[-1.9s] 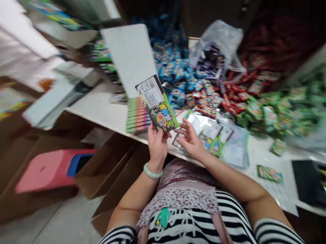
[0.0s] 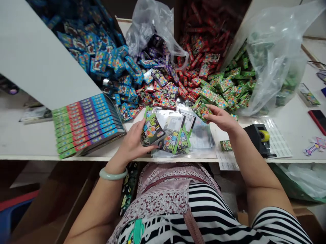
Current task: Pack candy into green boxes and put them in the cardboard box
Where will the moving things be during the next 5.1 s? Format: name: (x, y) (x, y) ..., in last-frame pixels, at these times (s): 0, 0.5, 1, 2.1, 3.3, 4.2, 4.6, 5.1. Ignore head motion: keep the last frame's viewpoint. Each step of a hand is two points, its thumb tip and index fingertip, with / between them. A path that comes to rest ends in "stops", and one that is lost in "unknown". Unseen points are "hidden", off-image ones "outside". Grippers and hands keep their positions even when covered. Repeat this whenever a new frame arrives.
printed black and green candy sleeve: (151, 131) (154, 133) (153, 134) (156, 139) (155, 134) (152, 132) (145, 130) (148, 132)
small green candy box: (202, 110) (184, 125) (184, 116) (166, 139) hidden hidden hidden hidden
small purple candy box: hidden hidden hidden hidden (166, 93) (171, 92) (170, 86) (172, 115)
left hand: (157, 146)/(146, 118) (157, 149)/(147, 121) (154, 146)/(150, 123) (159, 149)/(154, 125) (158, 146)/(148, 122) (157, 143)/(144, 119) (152, 143)/(136, 118) (153, 145)/(139, 120)
right hand: (202, 117)/(201, 109) (185, 123)/(178, 115) (183, 127)/(179, 107) (167, 144)/(158, 134) (172, 131)/(170, 118) (171, 99)/(176, 93) (169, 94)/(170, 89) (174, 119)/(174, 106)

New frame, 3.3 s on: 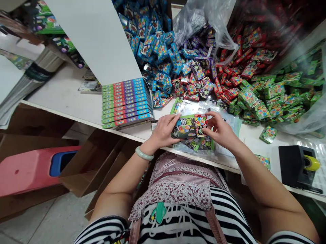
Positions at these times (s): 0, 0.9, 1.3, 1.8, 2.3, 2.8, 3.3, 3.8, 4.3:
printed black and green candy sleeve: (183, 127) (181, 124) (175, 121) (177, 124) (174, 125) (175, 128) (182, 133) (171, 125) (166, 124)
small purple candy box: (206, 88) (207, 88) (210, 81) (207, 113) (197, 119) (204, 113) (197, 132) hidden hidden
left hand: (182, 139)/(180, 114) (182, 136)/(178, 110) (178, 135)/(171, 108) (179, 137)/(173, 110) (177, 139)/(170, 113) (177, 142)/(172, 114) (182, 148)/(180, 119) (177, 140)/(167, 111) (171, 138)/(159, 110)
right hand: (202, 129)/(203, 115) (204, 95)/(210, 89) (207, 89)/(208, 84) (209, 117)/(209, 104) (206, 116)/(206, 106) (200, 123)/(200, 101) (196, 143)/(191, 122) (192, 92)/(190, 91) (184, 73)/(187, 72)

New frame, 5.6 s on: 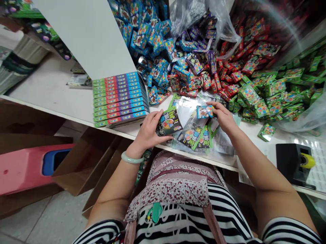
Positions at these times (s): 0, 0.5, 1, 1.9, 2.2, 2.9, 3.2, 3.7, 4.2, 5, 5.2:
printed black and green candy sleeve: (169, 123) (170, 123) (172, 124) (179, 134) (182, 136) (201, 153) (198, 157) (195, 156) (198, 157) (191, 161) (193, 158)
small blue candy box: (205, 112) (202, 118) (198, 120) (200, 135) (202, 137) (210, 134) (202, 139) (199, 135) (201, 138) (192, 144) (191, 140)
left hand: (172, 138)/(164, 109) (173, 139)/(166, 110) (175, 140)/(169, 111) (178, 148)/(178, 119) (181, 151)/(181, 122) (198, 147)/(193, 135) (195, 152)/(191, 132) (193, 151)/(191, 132) (192, 135)/(190, 131) (186, 148)/(186, 148) (188, 142)/(188, 140)
right hand: (211, 108)/(205, 104) (205, 114)/(204, 105) (194, 128)/(203, 111) (204, 143)/(193, 126) (202, 145)/(192, 122) (209, 142)/(206, 129) (202, 146)/(197, 140) (210, 142)/(210, 137) (208, 141)/(207, 137) (201, 151)/(197, 150) (199, 148)/(192, 146)

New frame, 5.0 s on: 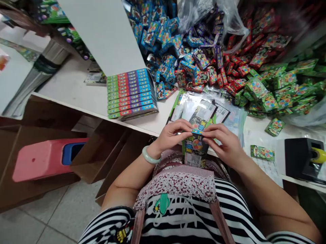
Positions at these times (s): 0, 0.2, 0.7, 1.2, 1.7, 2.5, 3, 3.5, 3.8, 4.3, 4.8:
printed black and green candy sleeve: (196, 147) (199, 146) (204, 144) (203, 143) (210, 146) (198, 145) (199, 146) (169, 120) (171, 118) (176, 119) (143, 142)
small blue candy box: (197, 131) (196, 129) hidden hidden hidden hidden hidden hidden hidden hidden (124, 131)
left hand: (192, 136)/(191, 135) (193, 131)/(193, 129) (196, 126)/(194, 125) (194, 127)/(193, 123) (208, 129)/(203, 127) (203, 127)/(199, 126) (205, 131)/(200, 126) (151, 102)/(150, 102) (150, 103)/(148, 102) (152, 108)/(150, 102) (109, 106)/(126, 113)
right hand: (206, 139)/(202, 137) (204, 137)/(197, 134) (252, 132)/(249, 129) (249, 132)/(248, 133) (259, 125)/(258, 129) (198, 122)/(205, 124) (199, 124)/(202, 127) (197, 122)/(195, 121) (189, 128)/(187, 126) (198, 127)/(193, 125) (153, 142)/(154, 139)

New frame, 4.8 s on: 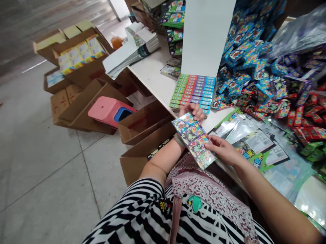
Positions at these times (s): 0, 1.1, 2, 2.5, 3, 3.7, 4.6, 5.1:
green candy display box with lid: (195, 88) (195, 88) (195, 88) (195, 88) (195, 88) (195, 88) (194, 87) (190, 92)
printed black and green candy sleeve: (194, 140) (223, 139) (210, 56) (183, 86) (185, 92) (191, 94) hidden hidden
small green candy box: (204, 158) (243, 133) (209, 35) hidden hidden hidden hidden hidden
small red candy box: (197, 145) (228, 139) (209, 59) hidden hidden hidden hidden hidden
small purple candy box: (191, 134) (214, 145) (207, 75) hidden hidden hidden hidden hidden
small blue candy box: (184, 123) (202, 150) (205, 86) hidden hidden hidden hidden hidden
left hand: (183, 99)/(193, 110) (219, 139)/(219, 134) (186, 96)/(185, 99) (179, 95)/(175, 91) (172, 87)/(169, 91) (181, 94)/(179, 84) (187, 31)/(182, 30) (166, 75)/(169, 73)
right hand: (203, 145)/(201, 141) (241, 123)/(242, 115) (209, 65)/(219, 40) (194, 88)/(185, 78) (189, 93)/(180, 89) (184, 102)/(189, 89) (222, 45)/(226, 44) (211, 68)/(204, 75)

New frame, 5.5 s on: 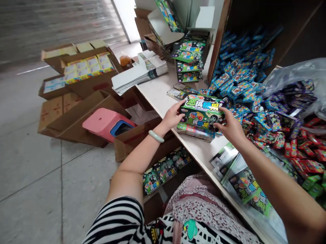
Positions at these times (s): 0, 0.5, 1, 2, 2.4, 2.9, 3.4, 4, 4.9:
green candy display box with lid: (200, 118) (200, 114) (201, 119) (199, 119) (200, 119) (201, 119) (202, 120) (205, 122) hidden
left hand: (186, 115)/(186, 100) (184, 100)/(185, 96) (180, 128)/(183, 119) (179, 129)/(177, 128) (179, 130)/(176, 129) (180, 130)/(176, 125) (183, 126)/(177, 116) (190, 132)/(177, 109) unknown
right hand: (214, 123)/(219, 108) (218, 108)/(219, 104) (213, 139)/(212, 126) (214, 141)/(211, 130) (214, 141)/(211, 130) (214, 139)/(210, 130) (213, 141)/(209, 131) (219, 129)/(223, 117) outside

